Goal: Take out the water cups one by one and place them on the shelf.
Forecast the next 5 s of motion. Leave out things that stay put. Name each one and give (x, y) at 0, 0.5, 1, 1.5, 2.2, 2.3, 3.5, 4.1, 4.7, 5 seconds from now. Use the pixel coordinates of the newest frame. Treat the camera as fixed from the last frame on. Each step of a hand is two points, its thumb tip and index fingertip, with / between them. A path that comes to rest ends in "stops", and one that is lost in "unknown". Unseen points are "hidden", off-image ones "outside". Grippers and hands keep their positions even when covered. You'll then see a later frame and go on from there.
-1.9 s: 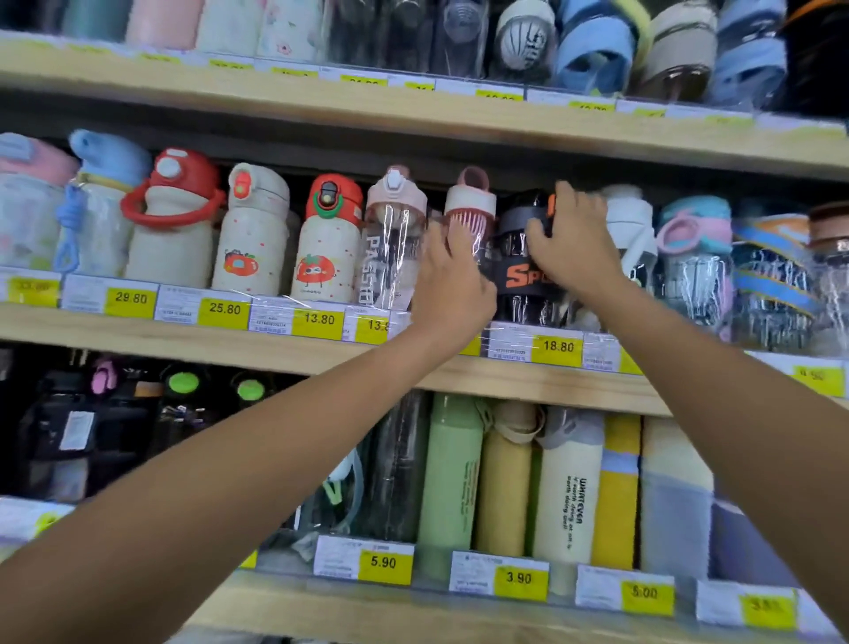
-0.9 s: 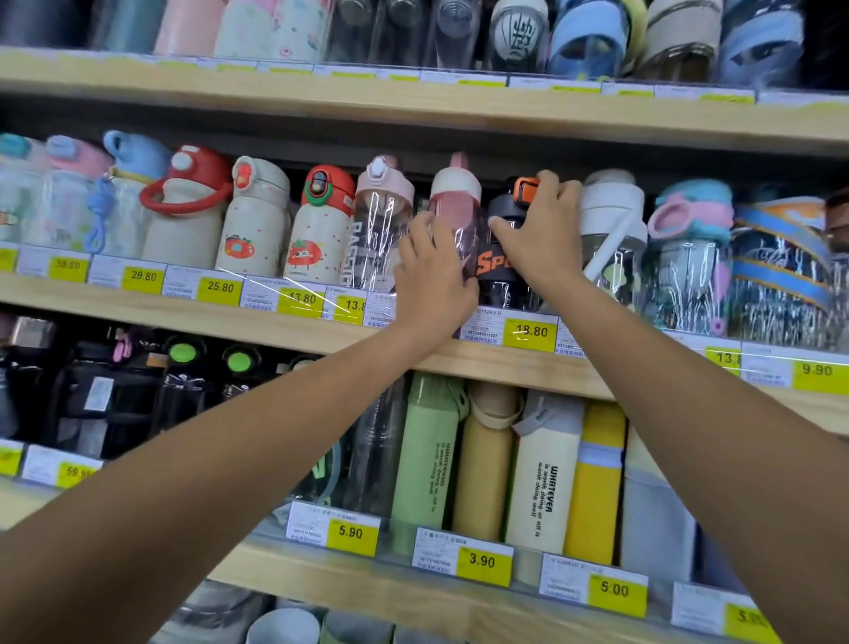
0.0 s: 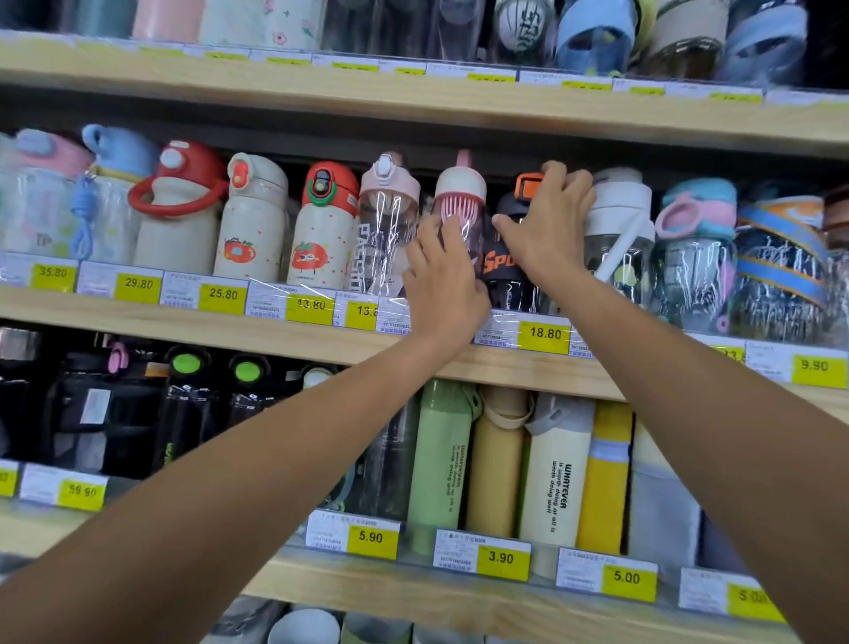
bottle with blue and orange strap: (779, 266) (779, 266) (779, 266) (779, 266) (779, 266) (779, 266) (779, 266) (779, 266) (786, 255) (796, 257)
clear bottle with peach lid: (838, 266) (838, 266) (838, 266) (838, 266) (838, 266) (838, 266) (838, 266) (838, 266) outside outside
left hand: (469, 273)/(447, 221) (473, 270)/(449, 218) (575, 283)/(565, 232) (645, 287)/(581, 234) (654, 295)/(591, 250) (653, 293)/(593, 248) (646, 292)/(587, 265) (657, 290)/(627, 251) (787, 318)/(768, 289) (785, 323)/(777, 289)
right hand: (500, 212)/(545, 170) (496, 213)/(552, 163) (620, 222)/(639, 188) (661, 284)/(727, 237) (670, 298)/(743, 240) (672, 297)/(743, 241) (680, 285)/(739, 258) (716, 285)/(740, 267) (830, 326)/(831, 301) (838, 321)/(836, 300)

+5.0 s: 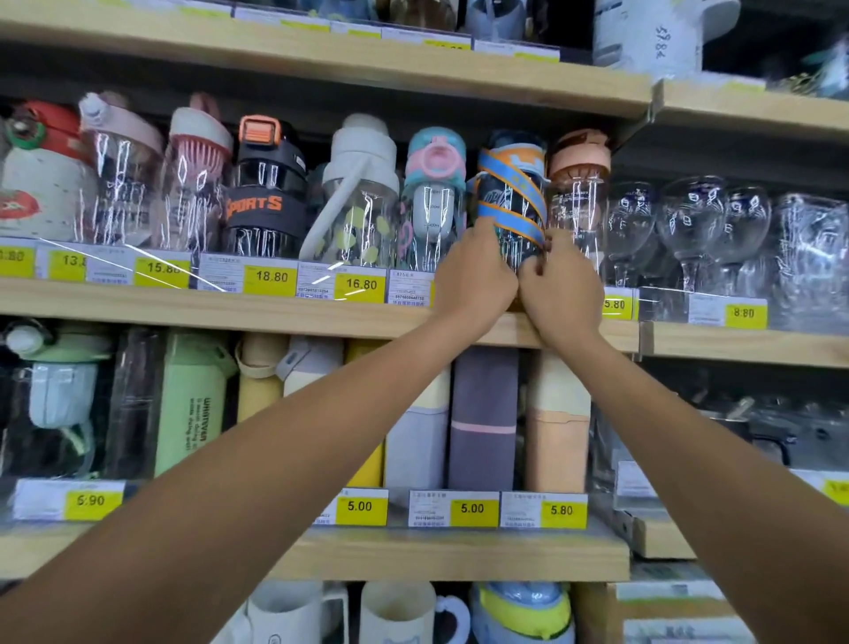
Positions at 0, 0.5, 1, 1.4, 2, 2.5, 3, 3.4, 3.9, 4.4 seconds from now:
left hand: (491, 261)/(492, 231) (514, 256)/(483, 210) (528, 258)/(501, 215) (532, 251)/(499, 207) (527, 259)/(501, 203) (525, 260)/(494, 210) (509, 267)/(487, 228) (479, 305)/(474, 276) (485, 545)/(493, 503) outside
right hand: (539, 258)/(545, 241) (549, 241)/(612, 212) (548, 254)/(603, 241) (550, 255)/(602, 241) (554, 255)/(602, 241) (556, 255)/(601, 242) (569, 265)/(595, 260) (540, 310)/(546, 304) (571, 531)/(557, 518) outside

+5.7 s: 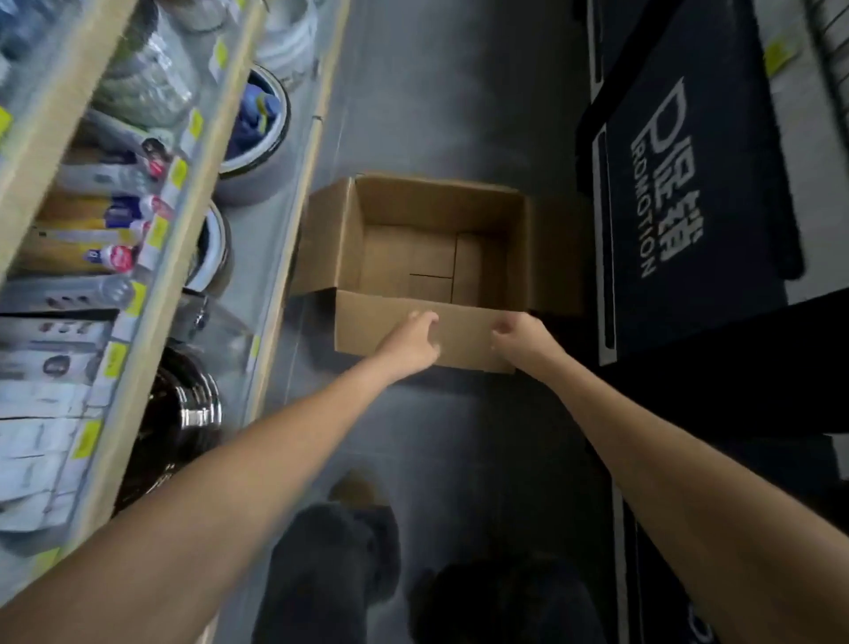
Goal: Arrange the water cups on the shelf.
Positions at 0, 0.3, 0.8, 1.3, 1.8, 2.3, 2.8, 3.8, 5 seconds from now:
brown cardboard box: (431, 270) (431, 270) (431, 270) (439, 277) (434, 282) (424, 253) (421, 274) (458, 302) (457, 287)
left hand: (439, 342)/(439, 314) (451, 345)/(450, 303) (446, 337)/(445, 299) (440, 330)/(437, 316) (424, 307)/(404, 273) (401, 288)/(364, 281) (395, 303)/(377, 304) (410, 352)/(406, 342) (376, 329)/(372, 327)
right hand: (491, 329)/(488, 326) (487, 340)/(492, 313) (483, 341)/(490, 307) (474, 339)/(474, 328) (465, 308)/(466, 309) (454, 270)/(461, 269) (456, 293)/(465, 296) (430, 371)/(435, 322) (435, 348)/(462, 306)

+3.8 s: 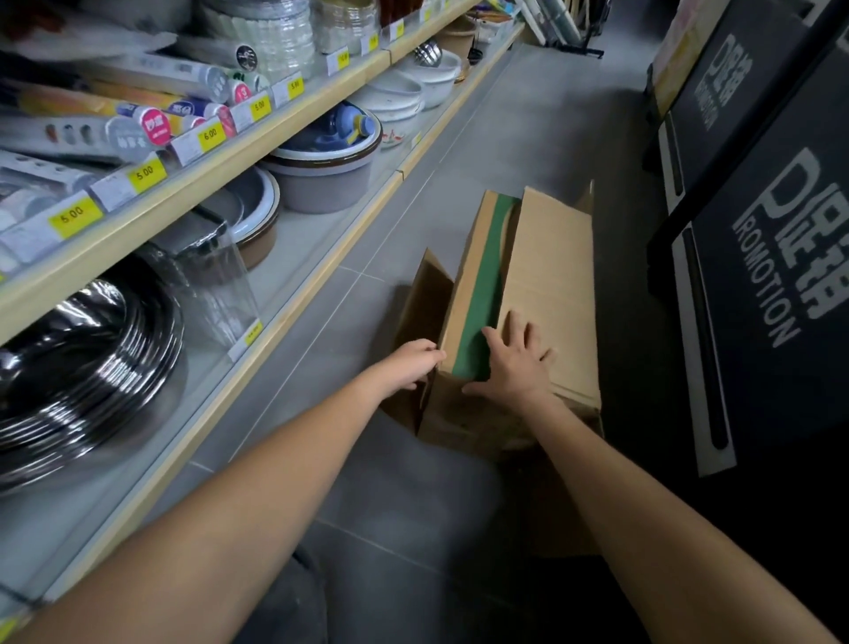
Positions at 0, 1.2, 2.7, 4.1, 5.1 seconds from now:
brown cardboard box: (511, 332) (516, 306) (500, 360) (493, 348) (478, 358)
left hand: (442, 351)/(437, 347) (410, 294)/(405, 290) (473, 393)/(457, 340) (310, 319)/(293, 330) (313, 362)/(309, 376)
right hand: (462, 388)/(483, 326) (480, 346)/(525, 313) (578, 417)/(562, 434) (644, 406)/(622, 436) (574, 398)/(587, 428)

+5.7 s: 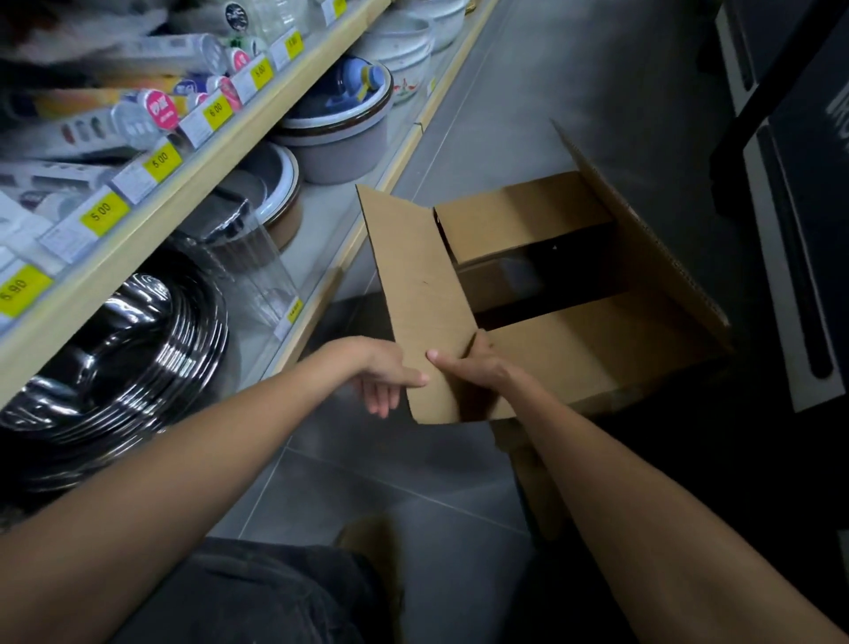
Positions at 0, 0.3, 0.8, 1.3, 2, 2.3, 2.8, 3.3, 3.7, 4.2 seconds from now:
brown cardboard box: (537, 305) (528, 304) (532, 310) (531, 314) (507, 321) (508, 329) (521, 328) (529, 313) (531, 322) (508, 235)
left hand: (430, 375)/(393, 407) (412, 305)/(409, 267) (377, 318)/(427, 312) (413, 365)/(437, 338) (442, 360)/(440, 323) (468, 310)/(432, 260) (481, 296)/(470, 248) (466, 241)/(454, 244) (444, 239)/(433, 248) (357, 188)/(351, 203)
right hand: (423, 352)/(479, 330) (430, 355)/(468, 350) (457, 372)/(483, 365) (488, 395)/(512, 364) (492, 354)/(503, 335) (488, 339)/(507, 334) (507, 329)/(532, 341) (537, 347)/(594, 305) (608, 343)/(626, 339) (613, 275)/(629, 244)

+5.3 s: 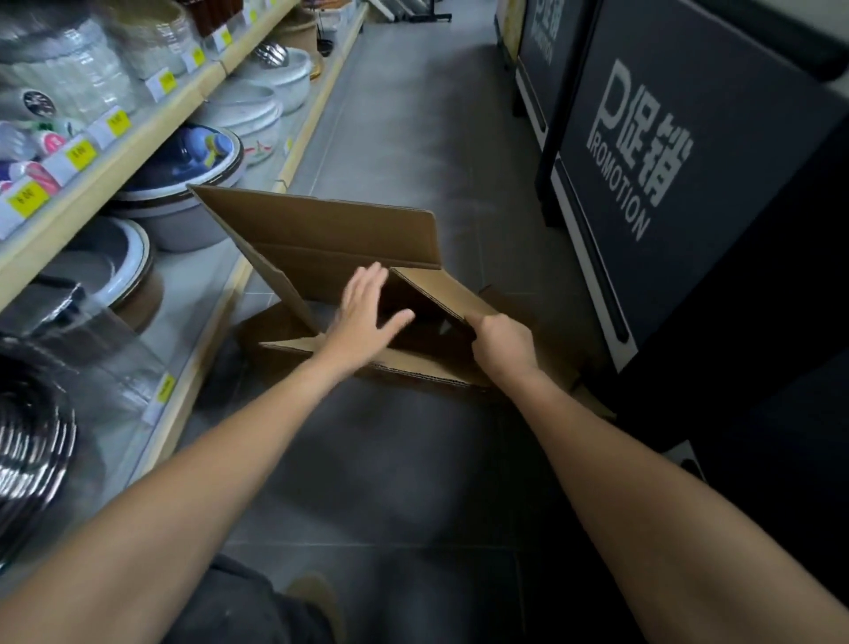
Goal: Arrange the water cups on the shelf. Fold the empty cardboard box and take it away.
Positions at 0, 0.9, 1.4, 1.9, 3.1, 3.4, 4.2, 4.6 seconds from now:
brown cardboard box: (385, 305) (397, 322) (386, 267) (410, 175) hidden hidden hidden hidden
left hand: (412, 309)/(382, 262) (482, 331)/(490, 316) (421, 218)/(410, 195) (323, 65)/(302, 47) unknown
right hand: (486, 333)/(468, 323) (521, 328)/(536, 329) (564, 270)/(588, 220) (523, 94)/(557, 76) unknown

